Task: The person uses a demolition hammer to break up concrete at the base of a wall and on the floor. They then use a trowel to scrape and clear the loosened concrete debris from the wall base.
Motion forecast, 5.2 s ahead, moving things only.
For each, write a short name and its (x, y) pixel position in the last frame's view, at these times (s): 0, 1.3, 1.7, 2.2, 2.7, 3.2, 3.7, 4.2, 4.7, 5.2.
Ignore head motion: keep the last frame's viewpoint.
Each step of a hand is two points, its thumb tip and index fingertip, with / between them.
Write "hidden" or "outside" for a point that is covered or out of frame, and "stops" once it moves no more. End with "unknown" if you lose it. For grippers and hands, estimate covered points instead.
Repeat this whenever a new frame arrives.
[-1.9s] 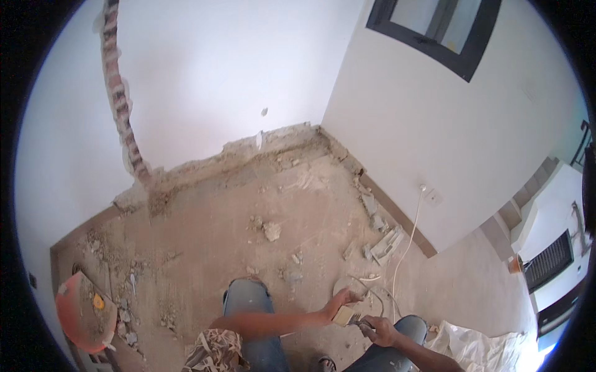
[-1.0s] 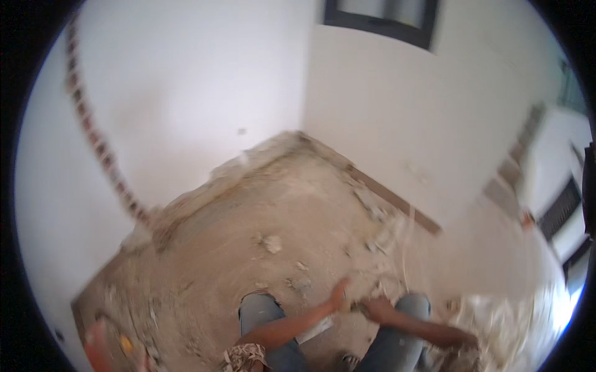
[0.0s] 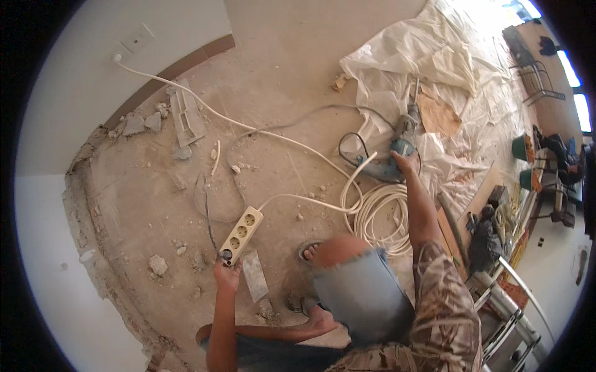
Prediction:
cream power strip: (240, 234) (205, 229) stops
teal corded demolition hammer: (402, 149) hidden hidden hidden hidden hidden hidden hidden outside outside
right hand: (393, 153)/(415, 151) (487, 311)/(475, 305) (421, 337)/(384, 346) (489, 165)/(484, 179) unknown

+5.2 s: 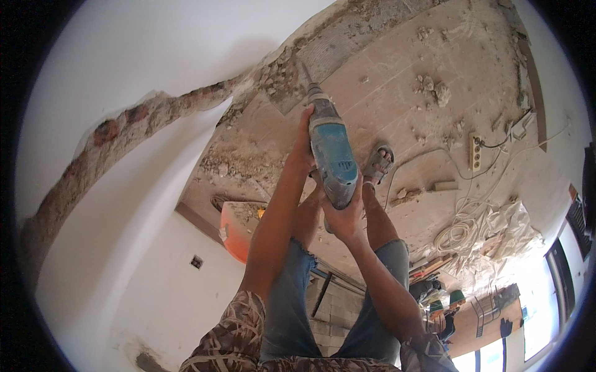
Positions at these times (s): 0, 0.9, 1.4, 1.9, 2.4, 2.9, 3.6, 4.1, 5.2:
teal corded demolition hammer: (331, 147) (357, 132) (366, 143) (335, 142) (324, 139) (346, 133) (336, 163) (326, 139) (347, 138)
left hand: (310, 105)/(335, 115) (341, 87)/(350, 101) (348, 98)/(356, 112) (319, 98)/(337, 113) (314, 95)/(329, 108) (332, 89)/(333, 102) (321, 121)/(338, 132) (309, 98)/(331, 110) (335, 95)/(334, 109)
right hand: (325, 196)/(354, 163) (354, 171)/(359, 167) (368, 188)/(373, 170) (326, 187)/(355, 164) (309, 185)/(327, 172) (336, 169)/(343, 158) (330, 215)/(356, 183) (315, 190)/(350, 152) (345, 171)/(353, 160)

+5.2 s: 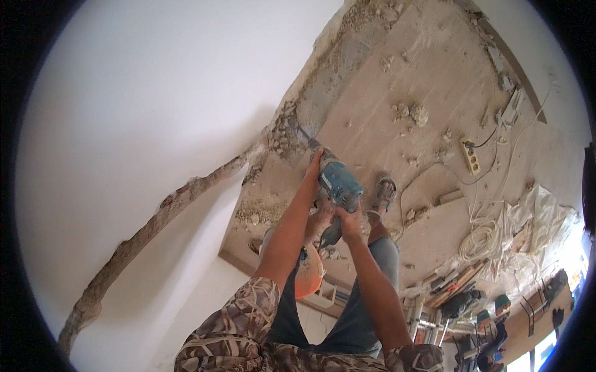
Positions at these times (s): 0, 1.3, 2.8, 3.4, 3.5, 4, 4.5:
teal corded demolition hammer: (338, 179) (310, 171) (337, 176) (330, 170) (332, 167) (329, 155) (327, 161)
left hand: (322, 148)/(328, 157) (298, 143)/(318, 151) (317, 143)/(333, 153) (314, 137)/(333, 147) (314, 135)/(333, 144) (312, 123)/(328, 132) (310, 132)/(331, 143)
right hand: (337, 207)/(344, 196) (304, 208)/(327, 179) (335, 213)/(344, 195) (323, 205)/(346, 183) (323, 201)/(346, 183) (323, 179)/(342, 167) (327, 197)/(350, 167)

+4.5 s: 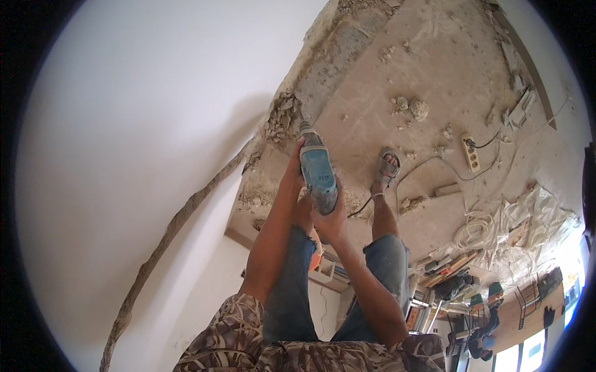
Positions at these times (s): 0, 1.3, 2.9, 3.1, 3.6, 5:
teal corded demolition hammer: (317, 167) (339, 152) (333, 149) (325, 145) (348, 151) (346, 136)
left hand: (301, 136)/(322, 145) (324, 118)/(339, 128) (317, 115)/(338, 124) (312, 112)/(333, 120) (330, 111)/(344, 121) (329, 101)/(349, 110)
right hand: (316, 205)/(338, 176) (333, 183)/(348, 169) (329, 188)/(350, 162) (320, 185)/(343, 158) (338, 183)/(352, 171) (345, 171)/(368, 141)

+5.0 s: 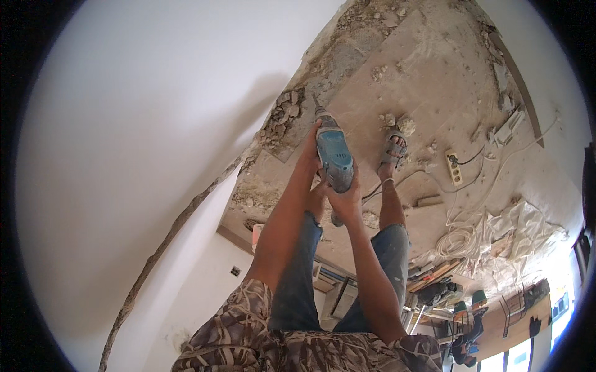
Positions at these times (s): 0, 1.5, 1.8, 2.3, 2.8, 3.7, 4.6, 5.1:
teal corded demolition hammer: (333, 152) (337, 132) (359, 130) (343, 157) (342, 141) (358, 141) (357, 152) (360, 132)
left hand: (320, 119)/(338, 127) (325, 101)/(340, 112) (337, 99)/(348, 111) (324, 121)/(343, 127) (328, 107)/(344, 117) (344, 105)/(350, 115) (329, 114)/(344, 123) (338, 97)/(358, 107)
right hand: (329, 183)/(352, 158) (333, 155)/(346, 143) (362, 152)/(365, 142) (343, 197)/(356, 170) (335, 174)/(357, 150) (353, 166)/(357, 161) (363, 186)/(367, 168) (360, 171)/(379, 144)

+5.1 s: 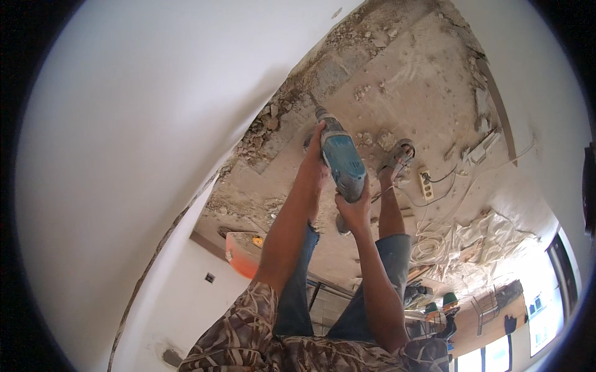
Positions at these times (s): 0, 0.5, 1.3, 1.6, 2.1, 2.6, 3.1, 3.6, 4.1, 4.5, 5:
teal corded demolition hammer: (341, 156) (357, 161) (350, 146) (359, 145) (344, 159) (351, 154) (336, 136) (362, 130) (371, 143) (375, 143) (341, 127)
left hand: (321, 119)/(340, 129) (340, 124)/(343, 132) (337, 111)/(341, 123) (341, 110)/(344, 122) (317, 124)/(334, 130) (332, 118)/(345, 124) (320, 102)/(339, 111) (340, 92)/(351, 104) (345, 104)/(355, 115) (353, 104)/(366, 113) (322, 94)/(350, 97)
right hand: (339, 195)/(358, 169) (353, 190)/(360, 182) (350, 171)/(356, 164) (363, 171)/(364, 161) (354, 199)/(356, 174) (353, 193)/(370, 164) (332, 171)/(356, 143) (362, 154)/(368, 145) (379, 176)/(382, 156) (380, 179)/(395, 152) (343, 169)/(369, 131)

